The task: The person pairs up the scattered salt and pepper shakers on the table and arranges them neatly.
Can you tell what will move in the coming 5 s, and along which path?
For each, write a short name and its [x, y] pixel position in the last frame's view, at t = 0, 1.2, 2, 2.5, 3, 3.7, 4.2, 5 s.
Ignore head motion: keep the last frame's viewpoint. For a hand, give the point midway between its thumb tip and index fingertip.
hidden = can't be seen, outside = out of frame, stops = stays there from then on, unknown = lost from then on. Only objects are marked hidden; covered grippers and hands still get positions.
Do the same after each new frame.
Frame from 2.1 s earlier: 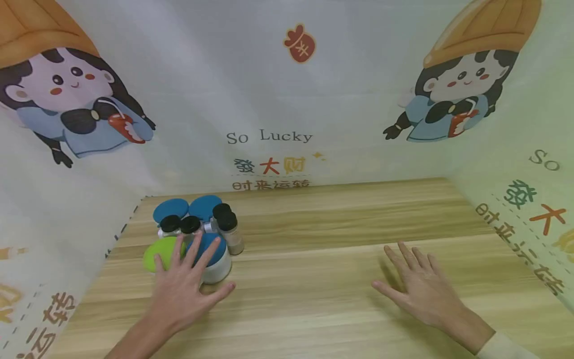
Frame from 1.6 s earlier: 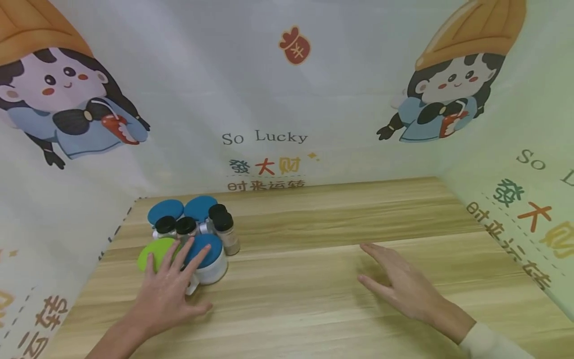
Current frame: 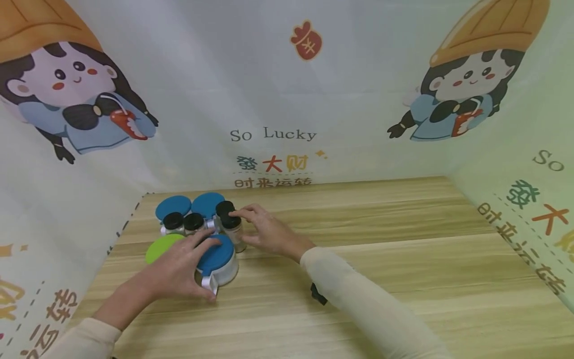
blue-lidded seasoning jar: [218, 259] [225, 260] [255, 255] [285, 246] [317, 235] [354, 226] [366, 217] [377, 216]
black-capped shaker with pinkish seasoning: [234, 231] [257, 242] [284, 246] [312, 240] [342, 232] [377, 222] [389, 215] [401, 210]
left hand: [219, 261] [228, 260] [257, 255] [285, 247] [313, 237] [345, 227] [357, 219] [368, 216]
right hand: [232, 222] [248, 229] [272, 235] [299, 229] [327, 221] [359, 210] [372, 203] [385, 200]

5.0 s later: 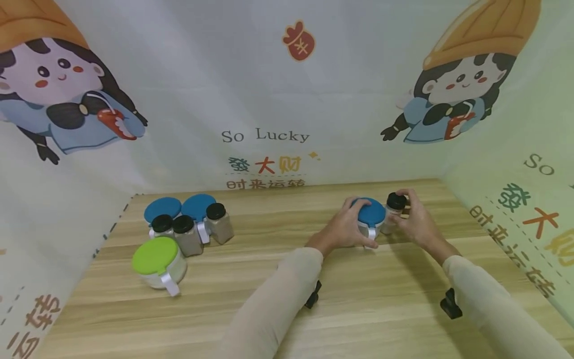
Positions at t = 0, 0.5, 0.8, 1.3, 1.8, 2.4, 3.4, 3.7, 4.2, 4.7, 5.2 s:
green-lidded seasoning jar: [159, 262] [159, 262] [159, 262] [159, 262] [159, 262] [159, 262] [159, 265] [154, 268] [163, 266] [202, 264] [220, 261]
black-capped shaker with brown seasoning: [219, 222] [219, 222] [219, 222] [219, 222] [219, 222] [219, 222] [221, 228] [226, 230] [226, 237] [233, 252] [249, 251]
left hand: [362, 219] [361, 217] [349, 212] [312, 203] [256, 197] [158, 228] [171, 263] [166, 264] [176, 264] [209, 264] [227, 260]
right hand: [378, 202] [380, 200] [375, 189] [337, 192] [298, 195] [239, 218] [220, 220] [223, 221] [224, 227] [229, 243] [242, 242]

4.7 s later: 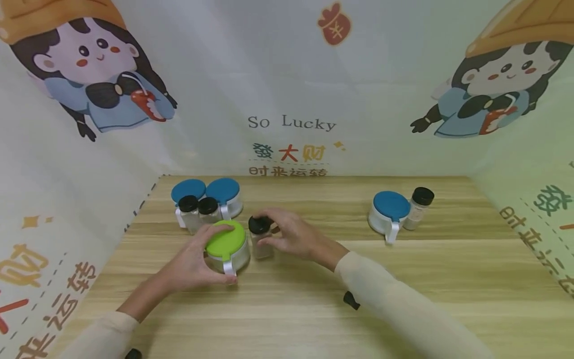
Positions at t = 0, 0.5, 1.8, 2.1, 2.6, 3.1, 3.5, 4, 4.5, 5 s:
green-lidded seasoning jar: [227, 246] [244, 245] [297, 215] [305, 211] [308, 211] [308, 211] [308, 210] [305, 207] stops
black-capped shaker with brown seasoning: [261, 236] [276, 237] [325, 213] [332, 209] [335, 207] [335, 207] stops
left hand: [232, 247] [249, 245] [295, 218] [302, 213] [305, 213] [305, 213] [305, 212] [298, 194] [251, 163] [174, 156]
right hand: [252, 228] [265, 228] [309, 205] [315, 201] [318, 199] [319, 199] [319, 199] [313, 190] [266, 177] [231, 176]

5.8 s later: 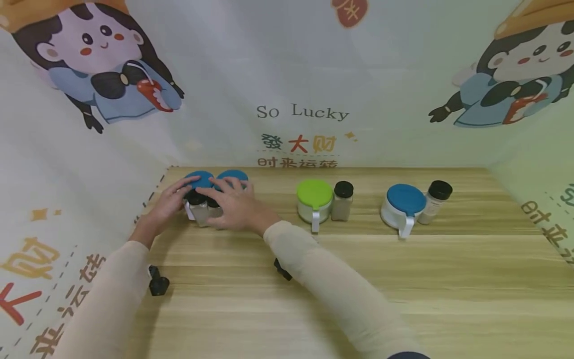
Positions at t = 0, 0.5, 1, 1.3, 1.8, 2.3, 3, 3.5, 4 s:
blue-lidded seasoning jar: [196, 185] [181, 192] [166, 210] [162, 229] [164, 233] [171, 239] [246, 258] [285, 263] [334, 269]
black-capped shaker with white seasoning: [199, 208] [198, 214] [202, 231] [207, 238] [210, 242] [226, 239] [283, 252] [321, 260] [369, 266]
left hand: [193, 179] [181, 184] [171, 210] [169, 228] [170, 230] [178, 236] [248, 255] [286, 263] [332, 269]
right hand: [201, 202] [197, 210] [198, 222] [202, 228] [204, 231] [218, 228] [271, 239] [308, 246] [353, 253]

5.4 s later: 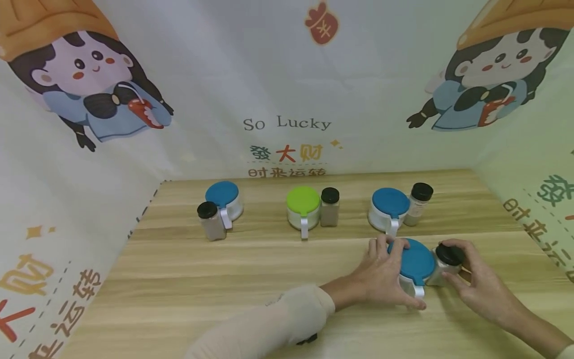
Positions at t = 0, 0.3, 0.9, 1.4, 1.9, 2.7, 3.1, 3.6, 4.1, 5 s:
blue-lidded seasoning jar: [224, 200] [224, 200] [224, 200] [224, 200] [224, 200] [224, 200] [224, 200] [224, 200] [222, 197] [216, 211]
black-capped shaker with gray seasoning: [211, 220] [211, 220] [211, 220] [211, 220] [211, 220] [211, 220] [211, 220] [211, 220] [209, 218] [238, 231]
left hand: [403, 265] [405, 264] [408, 261] [403, 257] [358, 230] [258, 183] [218, 164] [208, 171] [220, 187] [212, 196]
right hand: [425, 252] [427, 248] [430, 244] [438, 239] [407, 218] [295, 219] [252, 199] [210, 201] [207, 221] [232, 221]

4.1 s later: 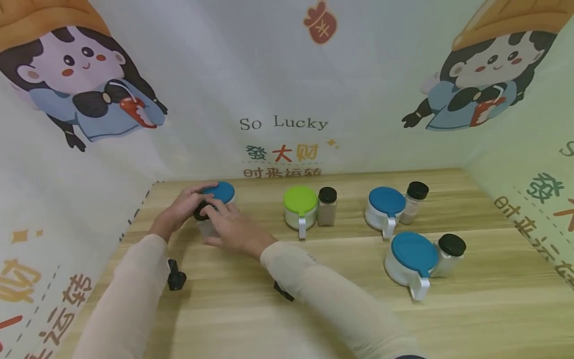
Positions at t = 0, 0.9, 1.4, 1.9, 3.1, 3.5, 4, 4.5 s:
blue-lidded seasoning jar: [220, 197] [215, 212] [219, 222] [220, 226] [228, 241] [254, 254] [293, 255] [309, 254]
black-capped shaker with gray seasoning: [206, 219] [237, 232] [242, 223] [244, 223] [262, 232] [289, 245] [326, 250] [340, 249]
left hand: [216, 188] [207, 197] [212, 210] [223, 227] [234, 243] [257, 257] [292, 259] [306, 259]
right hand: [202, 223] [228, 222] [235, 215] [237, 213] [253, 225] [278, 237] [312, 243] [325, 243]

